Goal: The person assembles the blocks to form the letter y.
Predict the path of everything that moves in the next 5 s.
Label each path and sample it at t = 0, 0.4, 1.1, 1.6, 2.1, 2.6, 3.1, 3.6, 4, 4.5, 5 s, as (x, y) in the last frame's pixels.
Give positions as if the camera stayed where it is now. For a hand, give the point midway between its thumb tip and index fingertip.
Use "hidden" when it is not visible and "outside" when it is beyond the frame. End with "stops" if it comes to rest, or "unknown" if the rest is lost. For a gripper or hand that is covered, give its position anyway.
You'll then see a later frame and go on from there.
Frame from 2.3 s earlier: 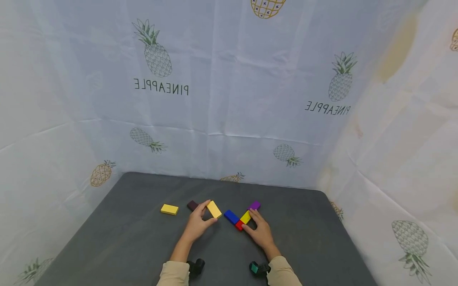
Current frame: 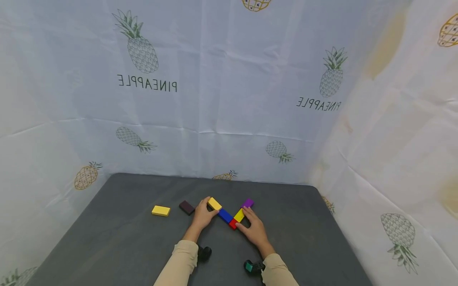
left hand: (213, 206) (212, 206) (211, 207) (206, 205) (195, 203) (185, 204) (184, 207) (186, 208) (186, 209) (187, 209) (194, 209)

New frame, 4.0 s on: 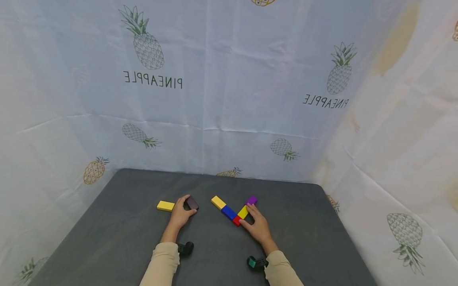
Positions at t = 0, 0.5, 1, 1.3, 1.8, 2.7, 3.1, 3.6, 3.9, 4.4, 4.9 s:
dark brown rectangular block: (192, 203) (194, 203) (200, 205) (204, 205) (214, 212) (227, 228) (228, 231) stops
left hand: (190, 205) (192, 205) (199, 205) (203, 205) (214, 213) (228, 229) (229, 234) (229, 232) stops

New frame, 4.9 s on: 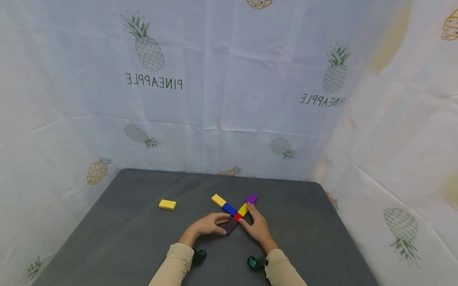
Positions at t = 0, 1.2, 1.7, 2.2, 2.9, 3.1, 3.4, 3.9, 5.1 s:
left hand: (229, 227) (212, 215) (191, 209) (164, 207) (158, 208) (160, 208) stops
right hand: (243, 214) (236, 220) unknown

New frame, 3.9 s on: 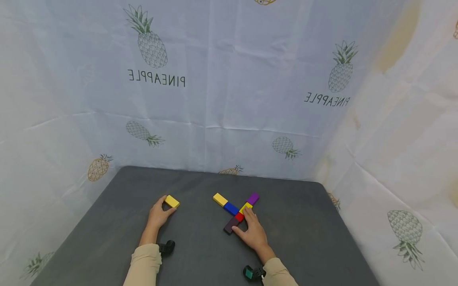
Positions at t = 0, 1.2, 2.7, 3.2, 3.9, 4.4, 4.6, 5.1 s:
yellow rectangular block: (172, 202) (169, 204) (199, 220) (214, 230) (218, 233) (220, 238) stops
left hand: (166, 205) (164, 207) (198, 222) (213, 231) (218, 235) (220, 239) stops

